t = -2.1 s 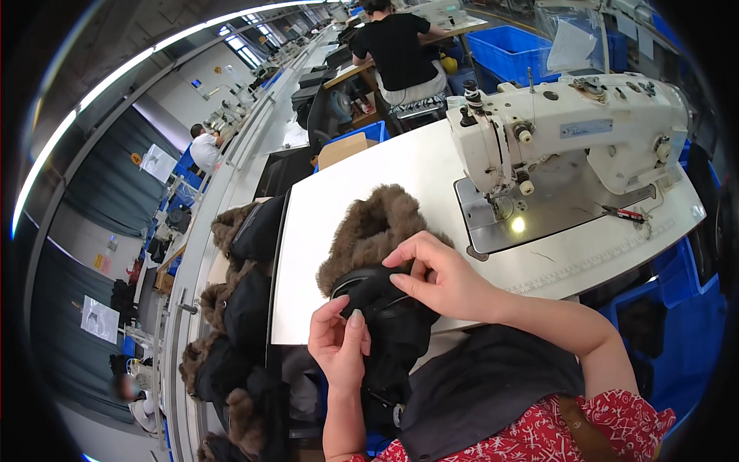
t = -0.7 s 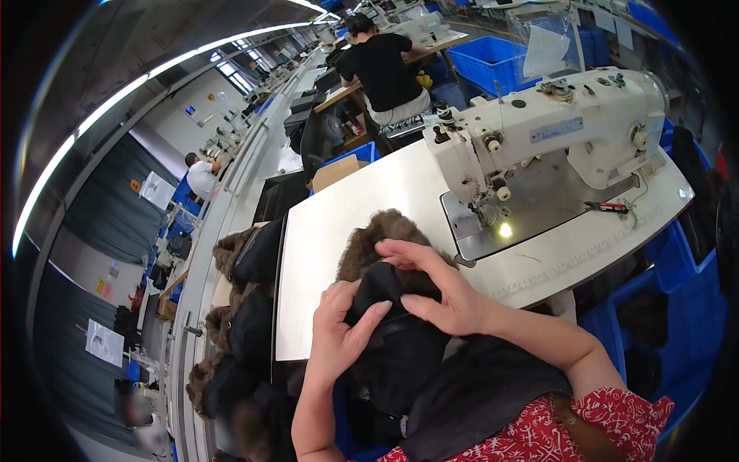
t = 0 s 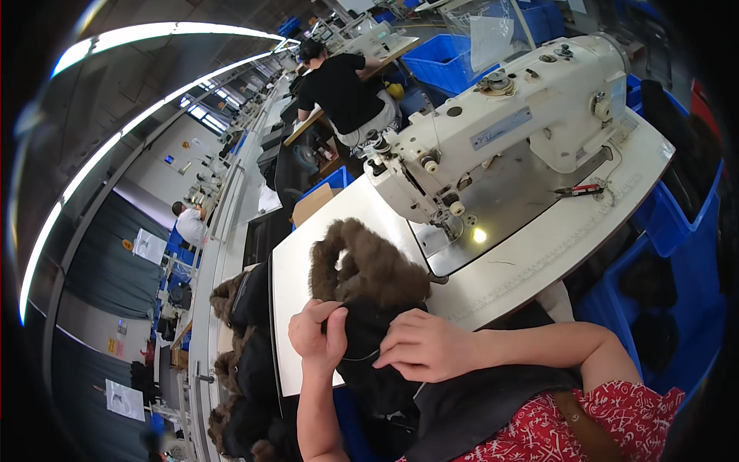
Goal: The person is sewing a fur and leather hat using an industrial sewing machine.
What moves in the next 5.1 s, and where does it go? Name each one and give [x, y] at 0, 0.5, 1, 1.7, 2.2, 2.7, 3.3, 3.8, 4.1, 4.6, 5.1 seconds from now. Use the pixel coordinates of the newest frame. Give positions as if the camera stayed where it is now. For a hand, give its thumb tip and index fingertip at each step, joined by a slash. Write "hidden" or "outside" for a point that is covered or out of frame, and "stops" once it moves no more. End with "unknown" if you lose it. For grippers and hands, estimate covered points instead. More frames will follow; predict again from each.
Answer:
black hat with brown fur trim: [372, 314] [369, 316] [365, 318] [367, 318] [378, 329] [385, 319] [391, 327] [381, 332] [344, 418] [415, 331] [416, 332]
left hand: [346, 302]/[339, 304] [341, 340]/[324, 336] [350, 320]/[341, 321] [352, 344]/[335, 332] [341, 333]/[329, 311] [333, 313]/[332, 308] [343, 308]/[347, 301] [314, 312]/[315, 308] [317, 322]/[322, 319] [447, 253]/[446, 250] [448, 259]/[442, 254]
right hand: [396, 359]/[380, 355] [358, 318]/[336, 295] [358, 311]/[345, 300] [345, 326]/[335, 319] [342, 319]/[339, 309] [379, 335]/[368, 317] [390, 328]/[383, 318] [368, 353]/[356, 307] [368, 424]/[388, 390] [455, 273]/[480, 291] [457, 213]/[468, 238]

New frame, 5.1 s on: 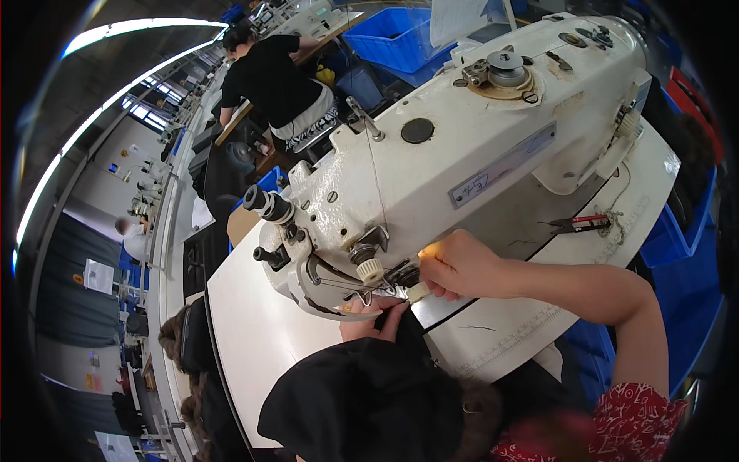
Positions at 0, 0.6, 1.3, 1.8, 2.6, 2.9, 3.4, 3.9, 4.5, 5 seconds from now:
black hat with brown fur trim: [375, 402] [375, 404] [372, 396] [371, 384] [370, 374] [366, 383] [366, 381] [373, 387] [372, 378] [373, 379]
left hand: [405, 306]/[397, 302] [405, 304]/[394, 301] [384, 294]/[373, 283] [355, 292]/[351, 286] [383, 311]/[383, 290] [389, 321]/[388, 314] [395, 324]/[396, 316] [400, 321]/[405, 293] [400, 319]/[406, 287] [400, 323]/[399, 297]
right hand: [415, 259]/[431, 287] [430, 310]/[431, 300] [436, 338]/[424, 328] [431, 323]/[416, 318] [433, 344]/[420, 322] [437, 340]/[425, 322] [442, 341]/[428, 325] [443, 344]/[432, 329] [443, 334]/[434, 323] [442, 335]/[432, 322]

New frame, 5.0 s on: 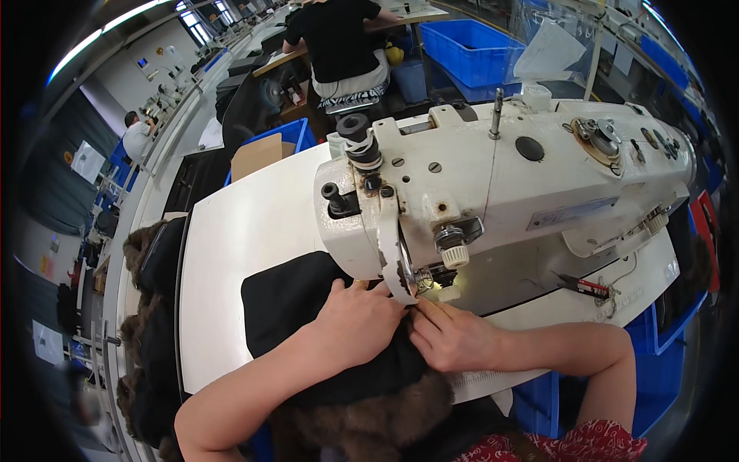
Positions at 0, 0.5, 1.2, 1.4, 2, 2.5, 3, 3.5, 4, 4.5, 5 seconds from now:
black hat with brown fur trim: [344, 364] [348, 367] [351, 367] [334, 361] [330, 345] [328, 333] [297, 378] [302, 380] [307, 386] stops
left hand: [391, 316]/[398, 291] [391, 319]/[396, 304] [382, 334]/[378, 328] [369, 327]/[370, 311] [395, 310]/[392, 301] [379, 264]/[389, 247] [351, 329]/[335, 315] [360, 320]/[365, 319] [368, 347]/[382, 340] [361, 349]/[371, 348] [365, 349]/[372, 354]
right hand: [426, 342]/[422, 326] [424, 335]/[423, 320] [413, 325]/[417, 317] [402, 324]/[403, 313] unknown

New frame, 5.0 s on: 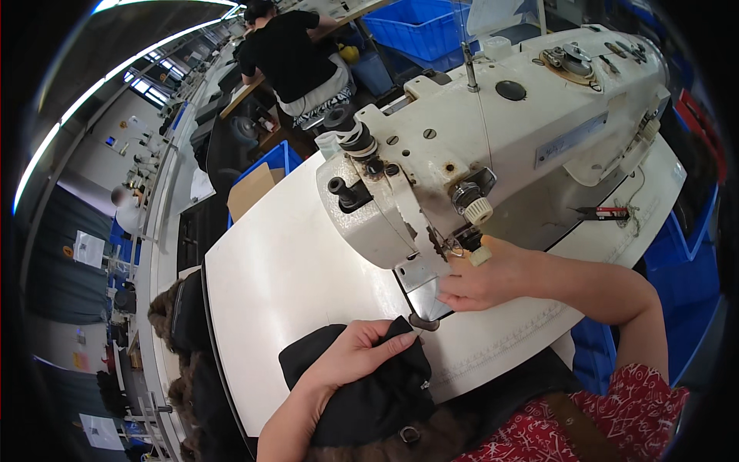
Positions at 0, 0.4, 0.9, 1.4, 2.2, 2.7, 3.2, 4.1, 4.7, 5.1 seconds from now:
black hat with brown fur trim: [369, 398] [375, 405] [375, 410] [365, 415] [379, 408] [369, 415] [398, 394] [397, 369] [394, 362] [395, 372]
left hand: [413, 340]/[420, 343] [437, 354]/[447, 347] [422, 360]/[422, 367] [426, 371]/[433, 371] [408, 335]/[414, 332] [383, 338]/[390, 332] [419, 288]/[418, 283] [419, 274]/[417, 261] [420, 284]/[418, 247] [438, 313]/[431, 297]
right hand: [452, 292]/[457, 286] [449, 282]/[481, 303] [458, 340]/[452, 329] [491, 272]/[495, 290] [498, 376]/[478, 328] [308, 259]/[309, 243] [426, 325]/[441, 344] [464, 314]/[447, 300] [466, 312]/[448, 298] [472, 318]/[457, 299]

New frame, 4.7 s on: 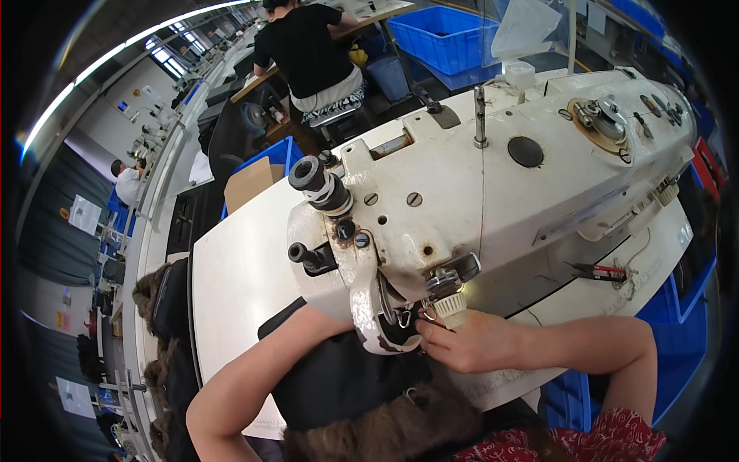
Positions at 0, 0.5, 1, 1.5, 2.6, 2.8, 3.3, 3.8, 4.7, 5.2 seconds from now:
black hat with brown fur trim: [360, 390] [360, 400] [352, 387] [351, 388] [361, 384] [365, 392] [365, 399] [364, 397] [374, 403] [371, 406]
left hand: [397, 320]/[402, 280] [410, 353]/[406, 336] [408, 340]/[412, 315] [406, 343]/[407, 321] [410, 334]/[415, 302] [409, 333]/[415, 304] [406, 340]/[417, 307] [405, 336]/[413, 300] [378, 352]/[392, 341] [391, 342]/[392, 342]
right hand: [441, 351]/[425, 335] [446, 358]/[434, 337] [452, 358]/[438, 339] [451, 361]/[437, 340] [448, 330]/[443, 320] [459, 268]/[451, 270] [458, 263]/[450, 265] [450, 317]/[449, 314] [447, 351]/[420, 347] [410, 364]/[400, 372]

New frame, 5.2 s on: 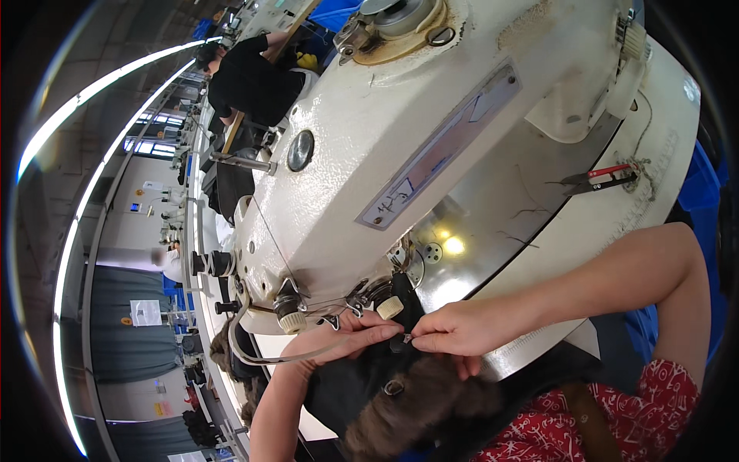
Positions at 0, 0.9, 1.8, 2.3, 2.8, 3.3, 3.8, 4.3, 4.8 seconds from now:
black hat with brown fur trim: [393, 390] [403, 384] [369, 377] [343, 362] [377, 383] [383, 375] [388, 369] [387, 373] [384, 379]
left hand: [393, 328]/[402, 325] [393, 319]/[392, 324] [343, 353]/[365, 333] [352, 347]/[368, 332] [368, 350]/[383, 326] [370, 343]/[383, 316] [362, 345]/[376, 316] [370, 345]/[376, 319] [378, 343]/[379, 323]
right hand: [415, 344]/[419, 350] [406, 349]/[422, 343] [418, 385]/[392, 348] [393, 374]/[383, 354] [399, 365]/[396, 336] [390, 325]/[392, 341] [406, 335]/[417, 349] [399, 325]/[406, 319] [409, 322]/[404, 313]

